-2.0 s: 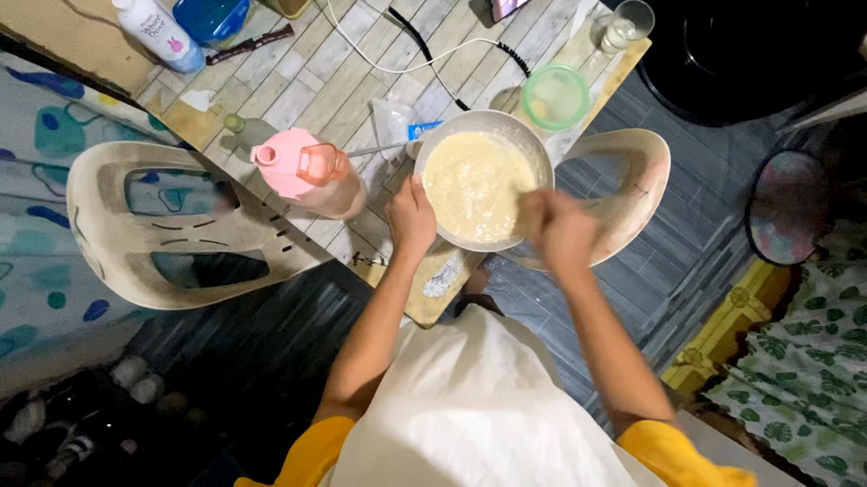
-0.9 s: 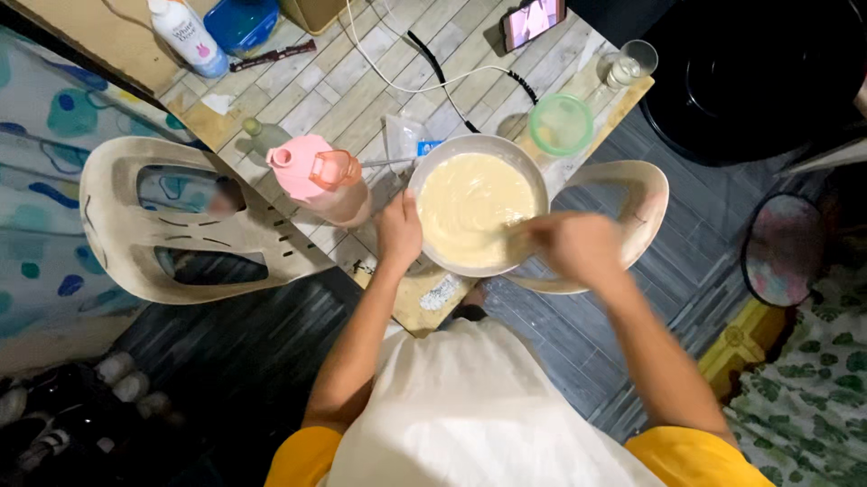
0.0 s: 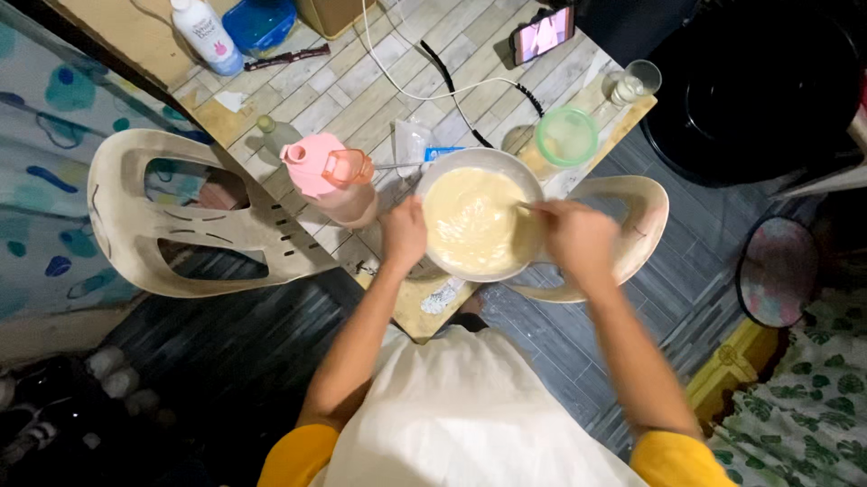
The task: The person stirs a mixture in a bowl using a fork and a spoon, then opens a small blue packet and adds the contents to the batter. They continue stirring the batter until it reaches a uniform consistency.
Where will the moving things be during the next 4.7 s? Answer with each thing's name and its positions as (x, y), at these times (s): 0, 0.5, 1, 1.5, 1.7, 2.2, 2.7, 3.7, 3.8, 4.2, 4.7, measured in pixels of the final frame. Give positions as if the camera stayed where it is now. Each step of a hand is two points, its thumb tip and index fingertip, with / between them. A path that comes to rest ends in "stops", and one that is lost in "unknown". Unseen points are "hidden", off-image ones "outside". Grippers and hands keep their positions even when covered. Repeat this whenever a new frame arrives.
grey bowl of batter: (480, 215) (469, 218) (484, 213) (477, 216) (461, 222) (442, 234) stops
metal fork: (528, 207) (534, 242) (510, 249) (497, 235) (521, 234) (458, 261) (468, 255) (483, 259) stops
water bottle with pink lid: (335, 183) (335, 183) (335, 183) (335, 183) (335, 183) (335, 183) (335, 183) (344, 286) stops
left hand: (416, 199)/(421, 207) (414, 201)/(420, 205) (426, 196)/(429, 200) (421, 207)/(424, 210) (404, 217)/(409, 222) (398, 242)/(400, 242) (361, 218)/(292, 211) (342, 299)/(354, 246) (343, 297)/(363, 254) (354, 283)/(371, 263) (353, 275)/(364, 266)
right hand: (544, 217)/(537, 206) (547, 241)/(544, 237) (525, 259)/(525, 251) (505, 239)/(504, 233) (531, 244)/(528, 236) (468, 269)/(466, 262) (474, 263)/(474, 259) (342, 309)/(373, 279) (344, 309)/(371, 287) (353, 298)/(363, 306) (354, 288)/(358, 299)

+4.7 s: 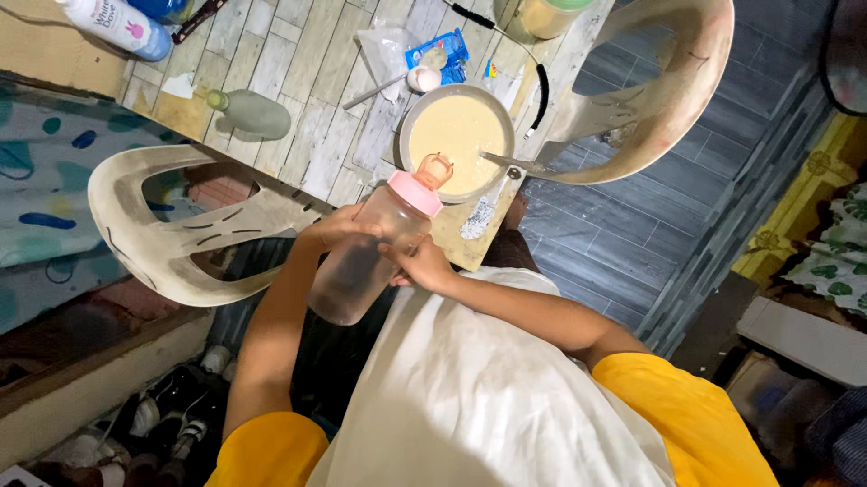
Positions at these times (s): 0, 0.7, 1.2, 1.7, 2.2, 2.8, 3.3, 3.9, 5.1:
grey bowl of batter: (457, 142) (457, 142) (457, 142) (458, 147) (464, 140) (496, 121) (512, 102) (527, 101) (512, 91)
metal fork: (512, 162) (512, 162) (493, 156) (509, 145) (491, 123) (548, 113) (579, 72) (578, 70) (578, 118)
water bottle with pink lid: (371, 246) (322, 180) (327, 125) stops
left hand: (377, 231)/(386, 215) (327, 222)/(299, 144) (369, 174)/(334, 172) (411, 171)/(403, 161) (420, 169)/(409, 157) (426, 136)/(422, 117) (441, 127)/(440, 120) (449, 126)/(442, 101) (441, 131)/(428, 108)
right hand: (381, 247)/(391, 255) (341, 220)/(369, 150) (494, 158)/(511, 155) (505, 155)/(506, 151) (503, 124)/(506, 125) (551, 123)/(550, 117) (576, 93)/(574, 92) (572, 89)/(580, 85) (587, 119)/(598, 114)

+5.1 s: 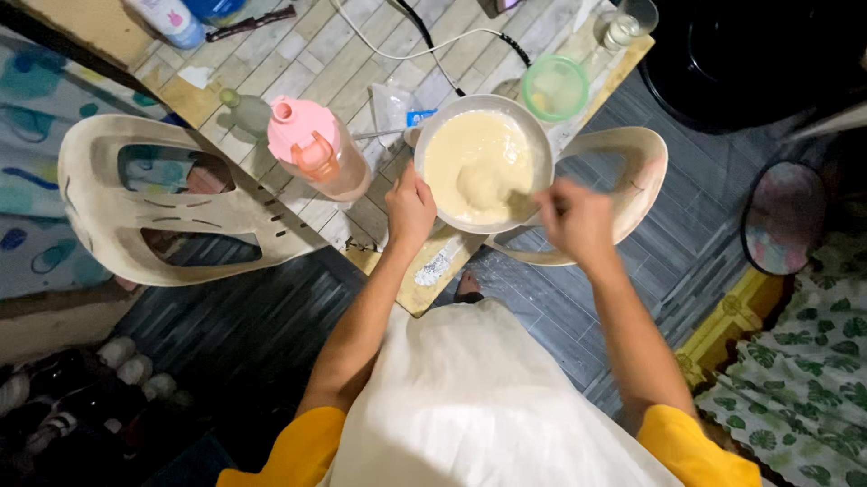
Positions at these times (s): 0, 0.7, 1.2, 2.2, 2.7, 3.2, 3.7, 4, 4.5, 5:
grey bowl of batter: (484, 164) (490, 167) (449, 186) (443, 193) stops
metal fork: (528, 199) (511, 182) (468, 203) (481, 207) (486, 209) (487, 194) (483, 210) (469, 214) (475, 198) (486, 200)
left hand: (418, 178)/(413, 157) (422, 177)/(425, 154) (402, 211)/(397, 192) (401, 223)/(403, 217) (406, 228)/(396, 211) (406, 228)/(394, 208) (404, 223)/(397, 211) (399, 210)/(399, 221) (388, 203)/(382, 199) (387, 200)/(384, 207)
right hand: (534, 201)/(544, 200) (521, 170)/(535, 170) (476, 214)/(482, 213) (441, 228)/(447, 226) (483, 210)/(483, 207) (488, 195)/(484, 194) (486, 220)/(488, 218) (490, 207)/(488, 201) (478, 205)/(480, 201) (489, 210)/(486, 204)

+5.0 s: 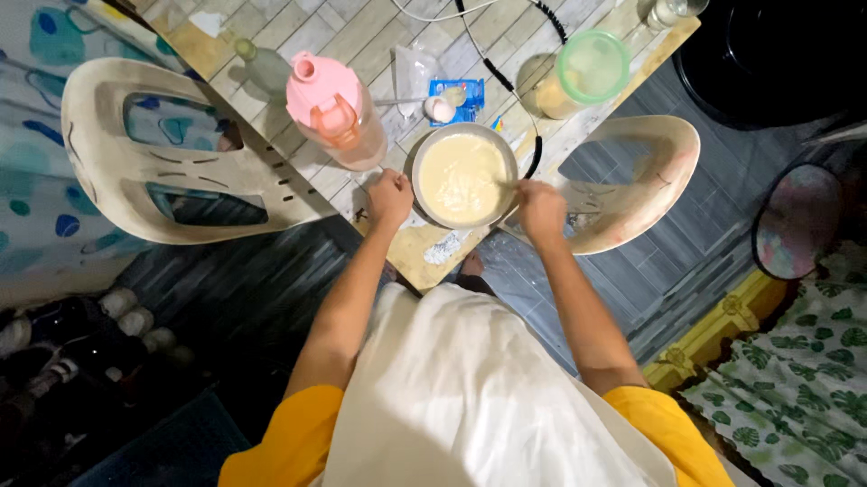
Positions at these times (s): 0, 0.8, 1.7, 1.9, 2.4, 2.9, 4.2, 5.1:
metal fork: (509, 185) (502, 193) (485, 191) (491, 189) (501, 202) (486, 184) (509, 201) (502, 196)
left hand: (405, 179)/(401, 185) (449, 210)/(470, 190) outside outside (422, 183)/(410, 172) (424, 210)/(405, 178) (424, 196)/(418, 174) (427, 206)/(418, 180)
right hand: (511, 196)/(508, 190) (521, 202)/(523, 197) (509, 202)/(511, 196) (513, 204)/(517, 196) (516, 197)/(519, 197) (499, 182)/(500, 180) (511, 192)/(517, 194) (504, 194)/(512, 197)

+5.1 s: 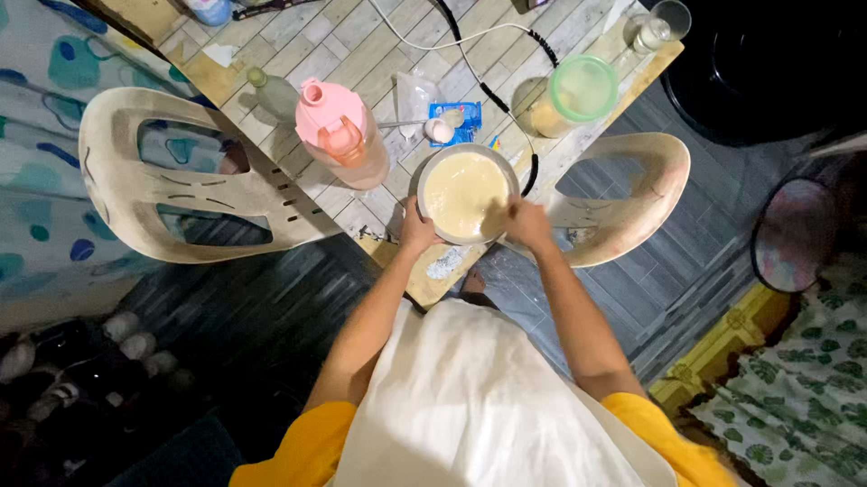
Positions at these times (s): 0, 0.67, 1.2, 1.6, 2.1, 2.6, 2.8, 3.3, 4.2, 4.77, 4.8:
grey bowl of batter: (467, 193) (467, 194) (468, 193) (469, 195) (491, 179) (515, 179) (520, 182) (536, 162) (574, 175) stops
metal fork: (501, 208) (506, 199) (508, 195) (516, 210) (533, 207) (539, 204) (563, 194) (573, 204) (602, 200) (637, 169) (621, 182)
left hand: (428, 219)/(420, 193) (431, 220)/(421, 194) (427, 191)/(417, 192) (428, 178)/(428, 184) (433, 159)/(438, 170) (455, 153)/(455, 170) (461, 156)/(460, 173) (471, 152)/(471, 168) (509, 157)/(507, 172) stops
right hand: (503, 206)/(511, 209) (504, 198)/(513, 201) (505, 195)/(514, 194) (513, 213)/(522, 210) (548, 202)/(554, 206) (560, 211)/(567, 206) (563, 198)/(575, 205) (578, 203)/(586, 209) (631, 188)/(635, 188) (631, 177)/(645, 173) (630, 179)/(644, 175)

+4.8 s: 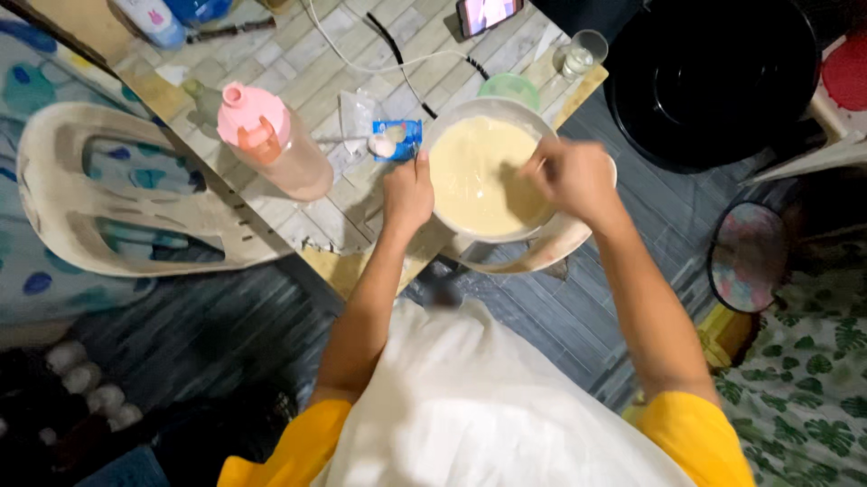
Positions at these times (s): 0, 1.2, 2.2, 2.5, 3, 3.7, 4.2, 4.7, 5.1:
grey bowl of batter: (493, 169) (450, 146) (432, 168) (429, 164) (431, 164) (431, 157) stops
metal fork: (520, 169) (507, 172) (440, 214) (466, 199) (485, 182) (479, 170) (471, 193) (453, 202) (483, 179)
left hand: (423, 152)/(429, 173) (377, 138)/(390, 153) (361, 152)/(376, 166) stops
right hand: (527, 166)/(540, 163) (503, 183)/(509, 193) (461, 202)/(473, 207) (466, 190)/(481, 196) (472, 188)/(479, 191) (479, 179)/(486, 183) (476, 191)/(487, 196) (475, 194)/(483, 199) (481, 183)/(492, 187)

